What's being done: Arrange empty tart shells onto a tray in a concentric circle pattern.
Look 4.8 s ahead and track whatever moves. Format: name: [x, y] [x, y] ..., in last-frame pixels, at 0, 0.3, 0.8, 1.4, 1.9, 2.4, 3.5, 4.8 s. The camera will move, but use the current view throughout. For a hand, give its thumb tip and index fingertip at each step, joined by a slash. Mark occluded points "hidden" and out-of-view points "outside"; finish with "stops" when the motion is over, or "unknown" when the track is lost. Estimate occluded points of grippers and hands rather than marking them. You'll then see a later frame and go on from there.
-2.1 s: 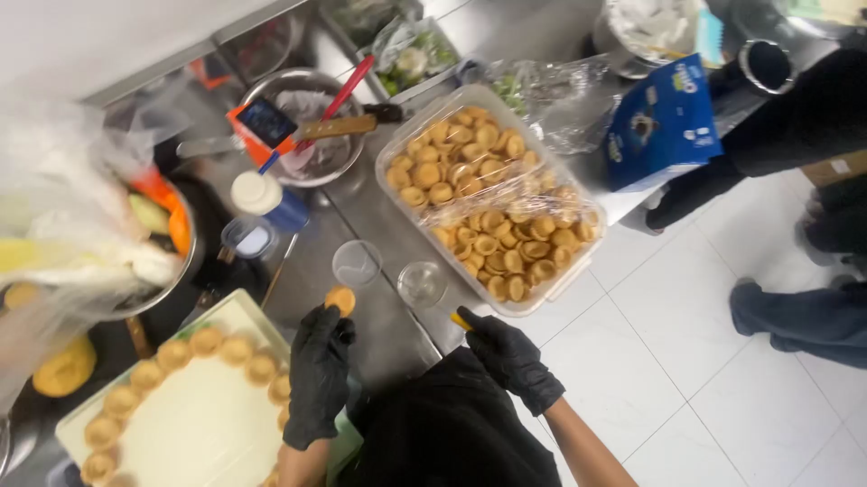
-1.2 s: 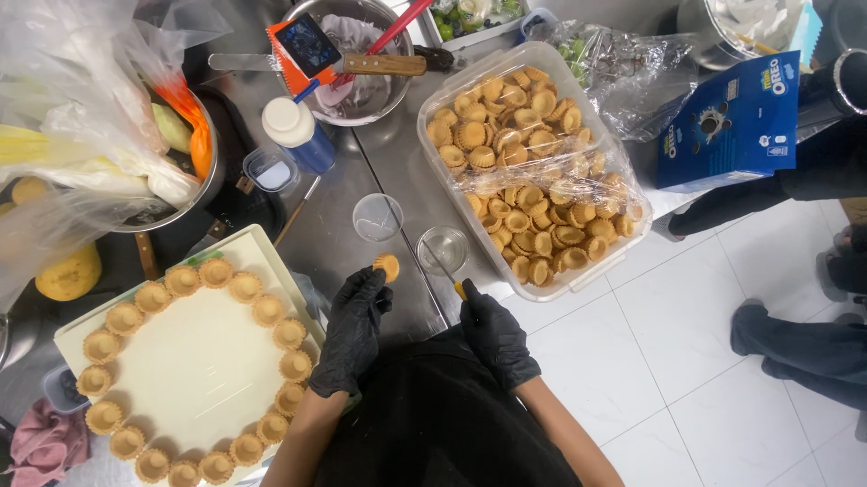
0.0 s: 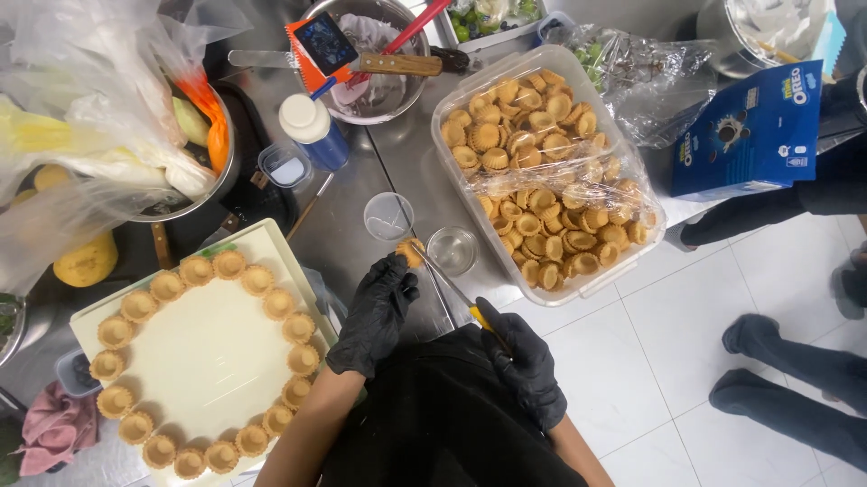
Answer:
yellow-handled palette knife: [463, 299] [453, 296] [470, 295] [487, 287] [468, 303] [468, 312] [468, 290] [508, 300]
small tart shell: [409, 252] [406, 252] [399, 254] [183, 313] [188, 307] [184, 314] stops
small tart shell: hidden hidden hidden hidden hidden hidden [399, 261] [310, 276]
left hand: [397, 265]/[402, 258] [391, 270]/[394, 265] [387, 270]/[390, 265] [205, 330]/[190, 311] [214, 324]/[201, 307] [514, 236]/[517, 228] [393, 270]/[396, 268] [318, 304]/[304, 286]
right hand: [485, 340]/[484, 310] [482, 342]/[480, 317] [497, 342]/[498, 312] [518, 317]/[507, 295] [507, 331]/[494, 311] [496, 349]/[487, 318] [492, 313]/[478, 303] [524, 339]/[514, 310]

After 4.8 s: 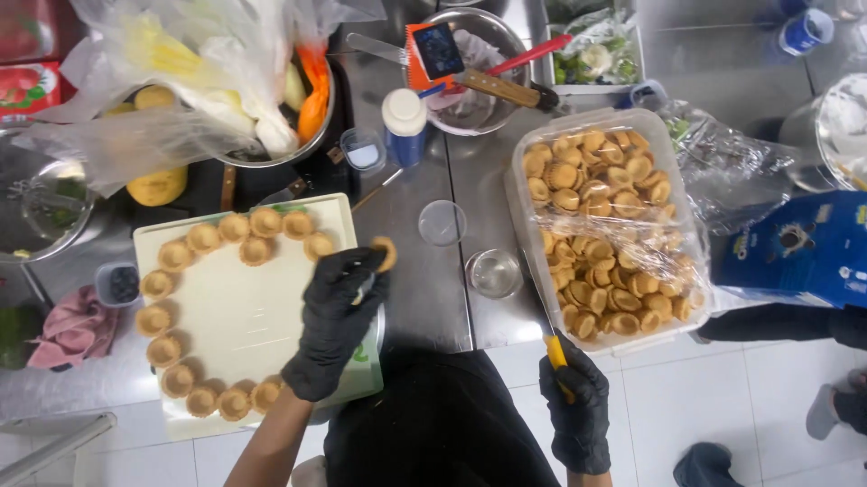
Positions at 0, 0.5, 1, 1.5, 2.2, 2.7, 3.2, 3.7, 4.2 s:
yellow-handled palette knife: [550, 329] [524, 316] [498, 317] [513, 331] [494, 305] [503, 317] [521, 325] [518, 324] [494, 318]
small tart shell: [383, 253] [284, 261] stops
small tart shell: hidden hidden hidden hidden [436, 247] [459, 260] [444, 251] [320, 280] [286, 284]
left hand: [384, 281]/[378, 260] [294, 290]/[293, 266] [441, 295]/[474, 265] [593, 299]/[598, 293] [423, 252]/[424, 251] [440, 269]/[446, 264] [423, 264]/[426, 260] [327, 305]/[322, 285] [287, 312]/[289, 295]
right hand: [559, 370]/[553, 340] [546, 360]/[538, 328] [520, 359]/[517, 328] [521, 360]/[523, 330] [509, 335]/[503, 319] [517, 368]/[524, 341] [531, 377]/[542, 347] [531, 370]/[534, 333] [512, 362]/[513, 328]

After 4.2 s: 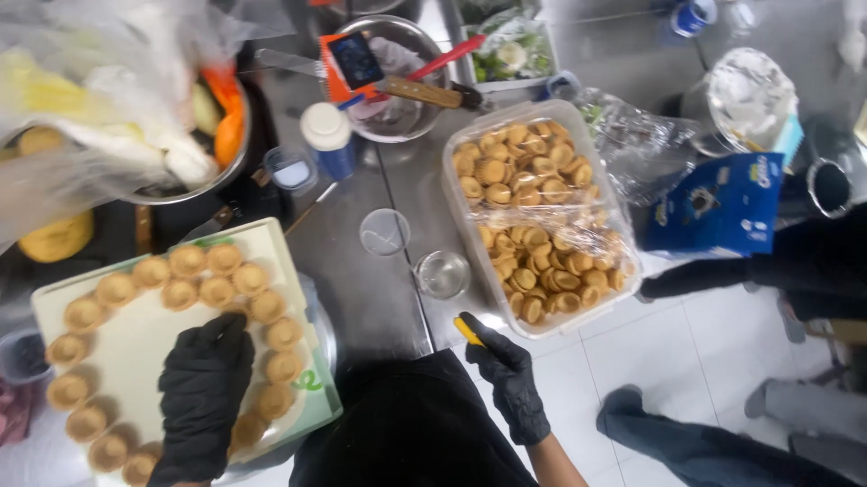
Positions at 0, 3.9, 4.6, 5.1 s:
yellow-handled palette knife: [454, 315] [503, 333] [502, 317] [514, 319]
small tart shell: [234, 314] hidden [255, 312] [255, 312]
small tart shell: hidden [417, 253] [453, 263] [358, 282]
left hand: [240, 342]/[239, 325] [404, 303]/[410, 270] [445, 286]/[444, 250] [347, 314]/[333, 275]
right hand: [476, 355]/[473, 322] [521, 375]/[512, 338] [529, 371]/[533, 344] [542, 363]/[542, 336]

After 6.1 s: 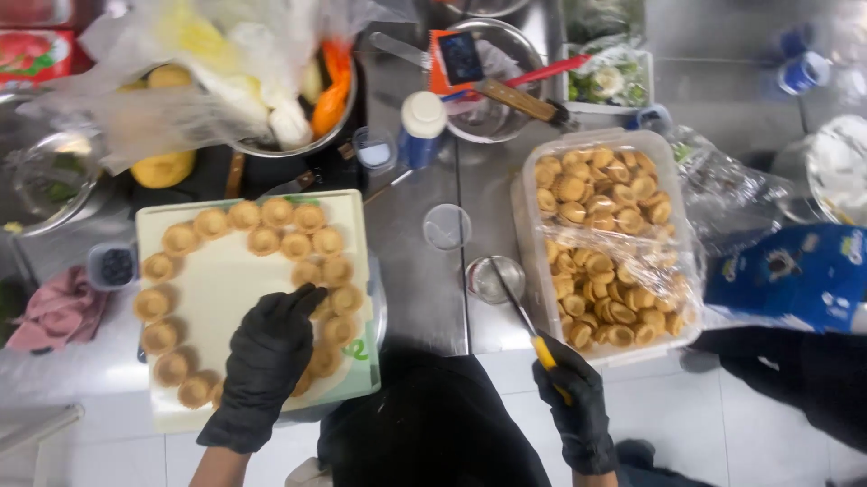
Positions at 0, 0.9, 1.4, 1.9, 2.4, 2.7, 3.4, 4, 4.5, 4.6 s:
yellow-handled palette knife: [527, 322] [515, 323] [495, 304] [516, 315] [544, 337] [560, 326] [525, 297] [510, 329] [520, 327] [519, 321]
small tart shell: hidden [579, 257] [451, 241] [479, 254] [478, 236] [398, 279] [306, 327] stops
left hand: [301, 327]/[317, 291] [591, 267]/[587, 260] [435, 247]/[439, 245] [460, 259]/[466, 260] [456, 246]/[460, 243] [384, 306]/[385, 277] [284, 358]/[307, 330] [582, 298]/[594, 278] [576, 283]/[577, 268] [578, 284]/[576, 269]
right hand: [547, 370]/[544, 346] [530, 361]/[528, 335] [509, 340]/[504, 320] [533, 366]/[536, 331] [549, 380]/[558, 362] [568, 371]/[576, 342] [541, 350]/[546, 320] [527, 369]/[524, 339] [534, 369]/[534, 342] [531, 357]/[530, 333]

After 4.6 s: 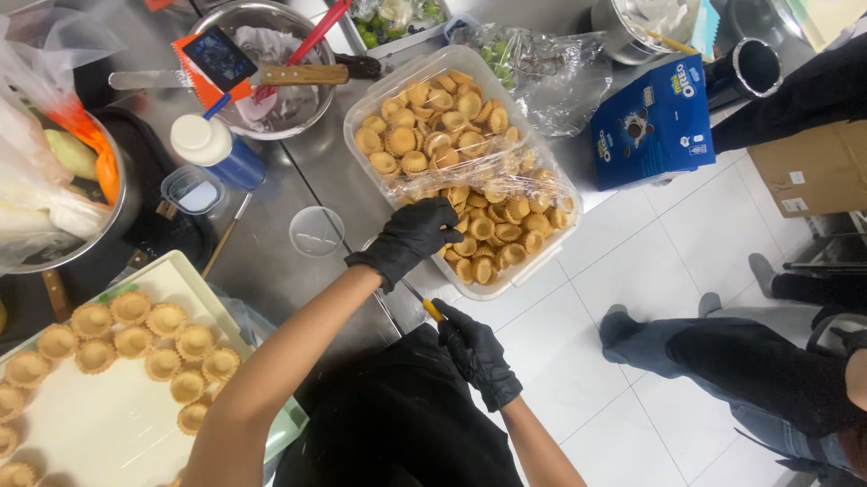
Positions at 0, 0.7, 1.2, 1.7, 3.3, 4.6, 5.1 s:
yellow-handled palette knife: [421, 299] [398, 300] [394, 303] [375, 308] [402, 310] [389, 290] [396, 292]
small tart shell: [450, 223] [318, 279] [311, 283] [317, 272] hidden hidden hidden
left hand: [458, 239]/[449, 225] [304, 294]/[310, 286] [297, 298]/[306, 289] [309, 292]/[311, 284] [116, 374]/[98, 339] unknown
right hand: [446, 328]/[438, 305] [419, 326]/[412, 309] [429, 330]/[414, 320] [419, 359]/[402, 321] [435, 340]/[426, 309] [407, 312]/[401, 300] [419, 318]/[411, 308]

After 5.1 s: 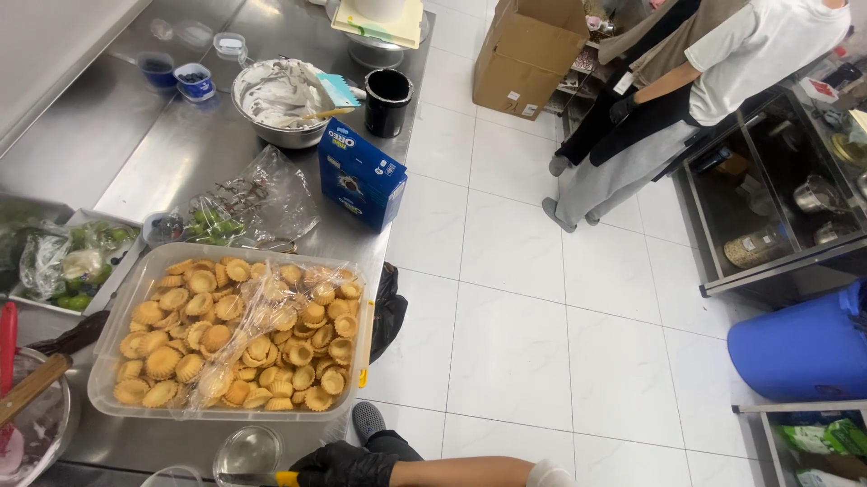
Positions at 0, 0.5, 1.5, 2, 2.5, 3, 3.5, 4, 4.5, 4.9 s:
yellow-handled palette knife: [271, 479] [273, 448] [293, 444] [291, 389] [280, 415] [302, 484] [301, 460] [277, 477] [289, 471] outside
right hand: [309, 478]/[300, 475] [322, 438]/[300, 441] [345, 455]/[315, 441] [339, 409]/[323, 388] [328, 424]/[312, 401] [327, 484]/[304, 468] [337, 457]/[323, 445] [311, 482]/[299, 464] [320, 467]/[309, 466] [316, 484]/[297, 480]

